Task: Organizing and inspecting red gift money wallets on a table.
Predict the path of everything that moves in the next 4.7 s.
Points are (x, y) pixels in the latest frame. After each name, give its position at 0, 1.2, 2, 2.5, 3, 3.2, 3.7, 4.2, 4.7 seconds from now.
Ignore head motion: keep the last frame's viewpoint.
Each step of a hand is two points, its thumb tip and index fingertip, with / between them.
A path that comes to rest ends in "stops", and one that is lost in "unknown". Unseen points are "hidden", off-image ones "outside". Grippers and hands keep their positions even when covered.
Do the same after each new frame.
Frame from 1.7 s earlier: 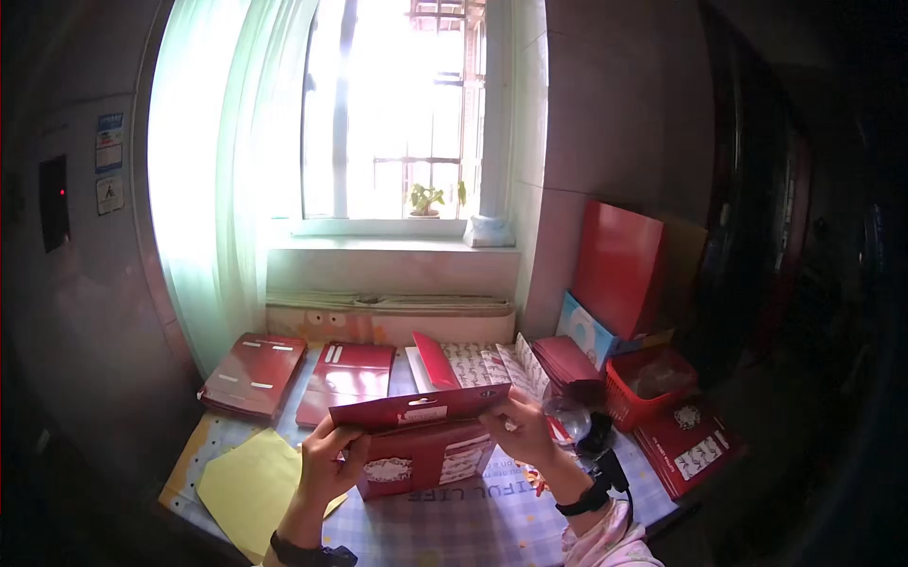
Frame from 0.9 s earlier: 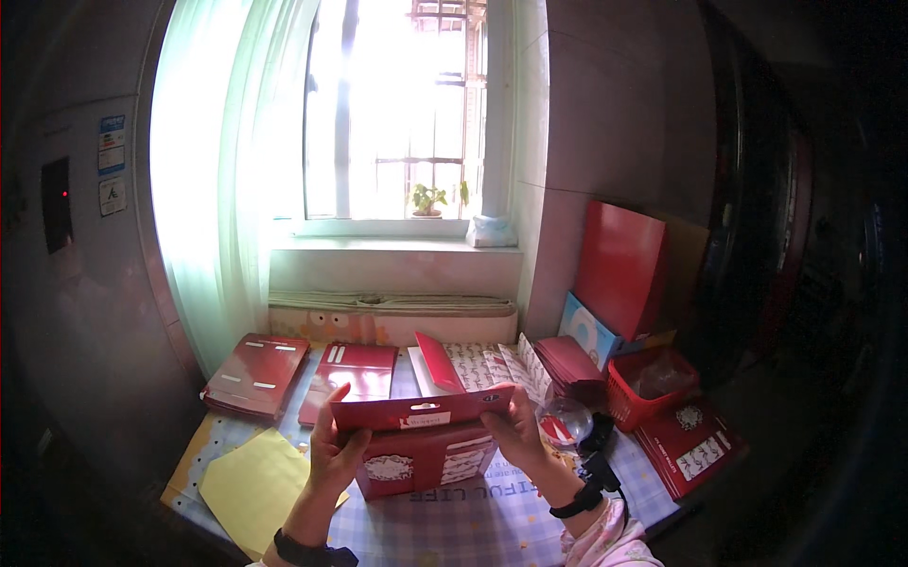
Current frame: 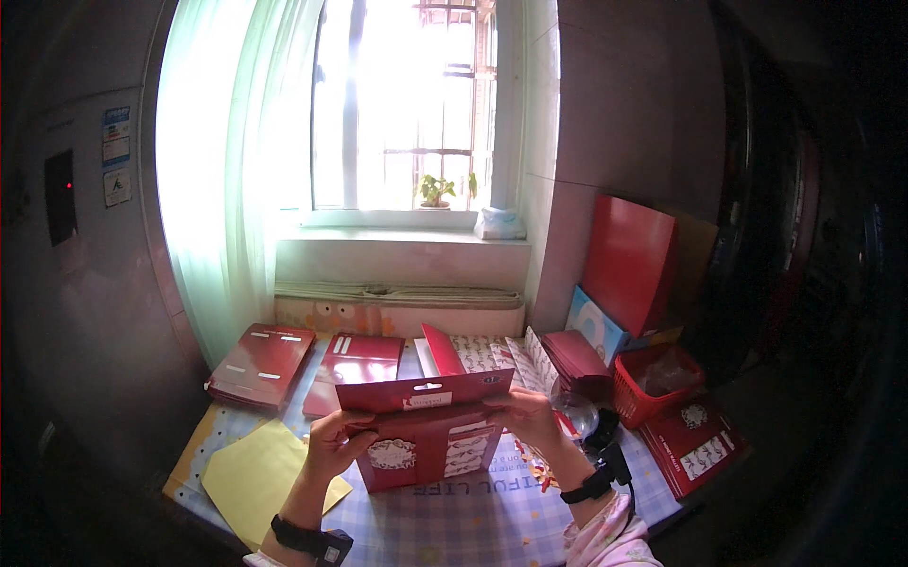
red money wallet pack with wreath and bow cards: (427, 432) (447, 532) (447, 533) (442, 536) (439, 536) (441, 533) (442, 530) stops
left hand: (374, 437)/(369, 416) (397, 501)/(391, 494) (406, 512)/(398, 501) (392, 505)/(388, 496) (398, 514)/(384, 499) (401, 514)/(387, 501) (415, 518)/(403, 505) stops
right hand: (484, 421)/(481, 400) (479, 500)/(480, 484) (491, 513)/(489, 496) (478, 504)/(478, 489) (475, 505)/(477, 488) (474, 504)/(475, 492) (480, 509)/(480, 495) (480, 510)/(483, 497) (487, 508)/(493, 495)

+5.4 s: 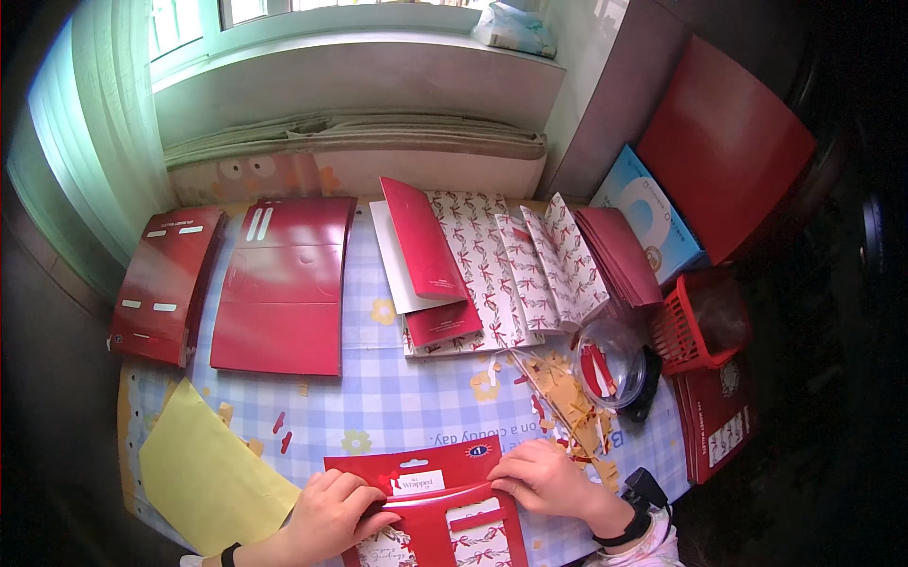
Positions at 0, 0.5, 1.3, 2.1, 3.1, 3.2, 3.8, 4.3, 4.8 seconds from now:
left hand: (391, 517)/(379, 499) (394, 514)/(382, 499) outside/(464, 528) outside/(438, 509) outside/(434, 507) outside/(432, 506) outside/(383, 489) (409, 552)/(361, 481) outside/(442, 533)
right hand: (494, 488)/(496, 477) (463, 499)/(472, 484) (464, 502)/(460, 489) (452, 552)/(438, 492) (438, 564)/(442, 487) (439, 563)/(442, 487) (443, 552)/(466, 472) (444, 547)/(460, 463) (451, 528)/(455, 481)

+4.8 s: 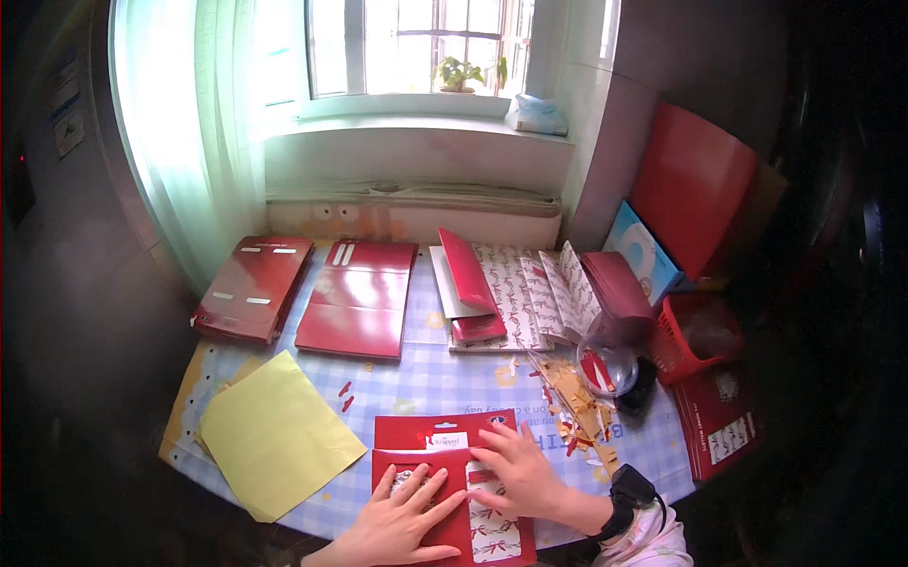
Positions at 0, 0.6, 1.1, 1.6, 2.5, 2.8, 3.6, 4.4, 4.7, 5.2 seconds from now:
left hand: (455, 553)/(461, 493) (459, 547)/(462, 492) (456, 547)/(461, 492) outside/(454, 517) outside/(461, 543) outside/(432, 534) outside/(438, 533) (437, 501)/(417, 456) (439, 498)/(421, 454) (440, 491)/(421, 446)
right hand: (469, 496)/(477, 450) (485, 486)/(492, 473) (483, 483)/(489, 472) (500, 461)/(498, 449) (494, 483)/(488, 471) (513, 464)/(506, 457) (504, 471)/(504, 460) (437, 512)/(442, 462) (439, 510)/(443, 459) (441, 504)/(444, 454)

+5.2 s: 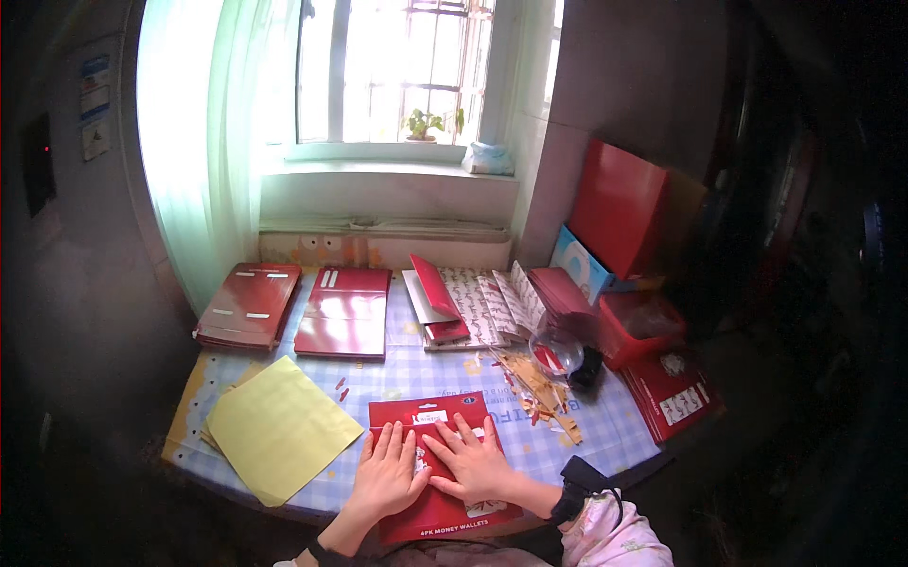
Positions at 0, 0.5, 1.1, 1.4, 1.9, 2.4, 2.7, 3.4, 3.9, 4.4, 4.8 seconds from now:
red money wallet pack with wreath and bow cards: (441, 469) (440, 465) (437, 467) (437, 467) (444, 461) (443, 462) (518, 400) (689, 388) (673, 383) stops
left hand: (429, 469)/(408, 432) (438, 466)/(408, 425) (442, 463)/(411, 421) (440, 462)/(410, 420) (437, 465)/(404, 422) (433, 471)/(400, 427) (405, 414)/(384, 361) (392, 388)/(383, 364) (392, 388)/(381, 364) (382, 379)/(369, 360) (351, 355)/(335, 338)
right hand: (430, 482)/(428, 437) (439, 484)/(447, 427) (450, 508)/(452, 459) (454, 512)/(451, 466) (497, 447)/(506, 419) (490, 440)/(479, 442) (572, 408)/(560, 400) (719, 418)/(718, 413) (702, 398)/(718, 391) (493, 383)/(495, 361) (436, 429)/(430, 415)

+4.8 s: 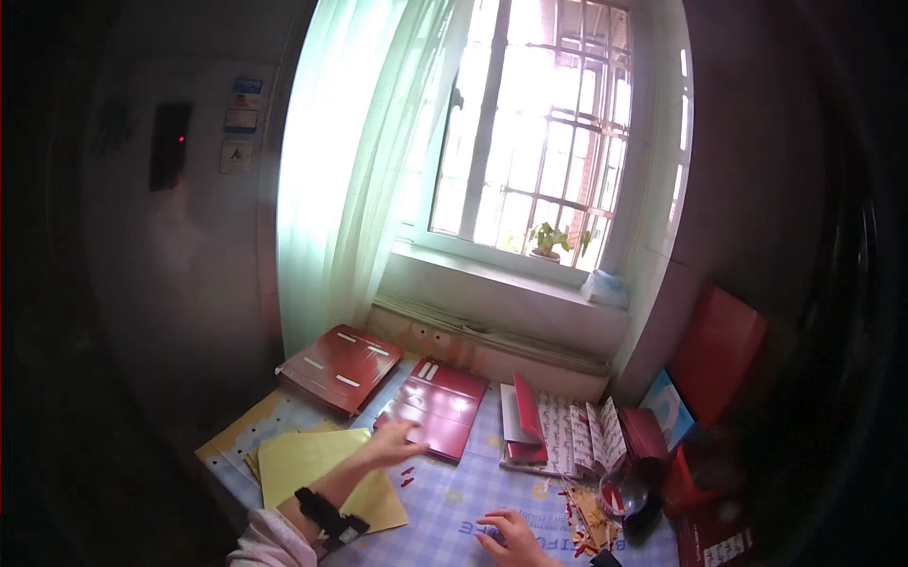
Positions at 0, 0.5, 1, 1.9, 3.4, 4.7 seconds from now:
flat red cardboard sleeve with tape strips: (342, 366) (342, 366) (342, 366) (342, 364) (460, 413) (544, 442)
left hand: (426, 447)/(415, 426) (341, 403)/(338, 394) (365, 532)/(388, 502) (338, 401)/(339, 400) (400, 373)/(407, 358) (459, 426)/(461, 417)
right hand: (480, 536)/(480, 522) (473, 537)/(473, 526) (472, 541)/(472, 529) (471, 540)/(471, 530) (562, 451)/(579, 426) (621, 440)/(629, 425)

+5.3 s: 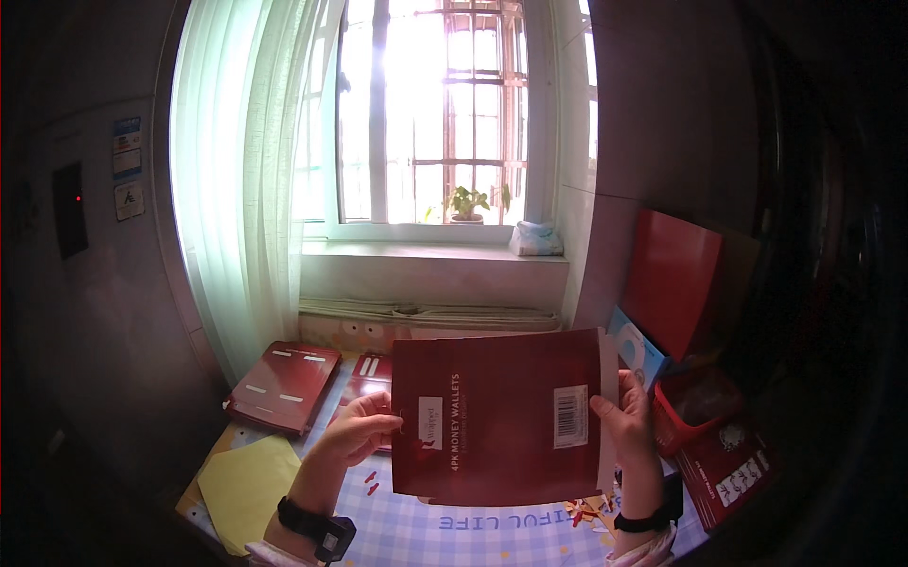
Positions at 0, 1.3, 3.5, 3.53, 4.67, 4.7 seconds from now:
left hand: (396, 418)/(399, 408) (397, 423)/(407, 414) (415, 463)/(430, 444) (415, 450)/(427, 437) (454, 516)/(472, 483) (454, 518)/(475, 485)
right hand: (593, 396)/(598, 377) (594, 393)/(598, 375) (585, 395)/(584, 384) (590, 391)/(588, 379) (500, 476)/(493, 448) (500, 477)/(493, 450)

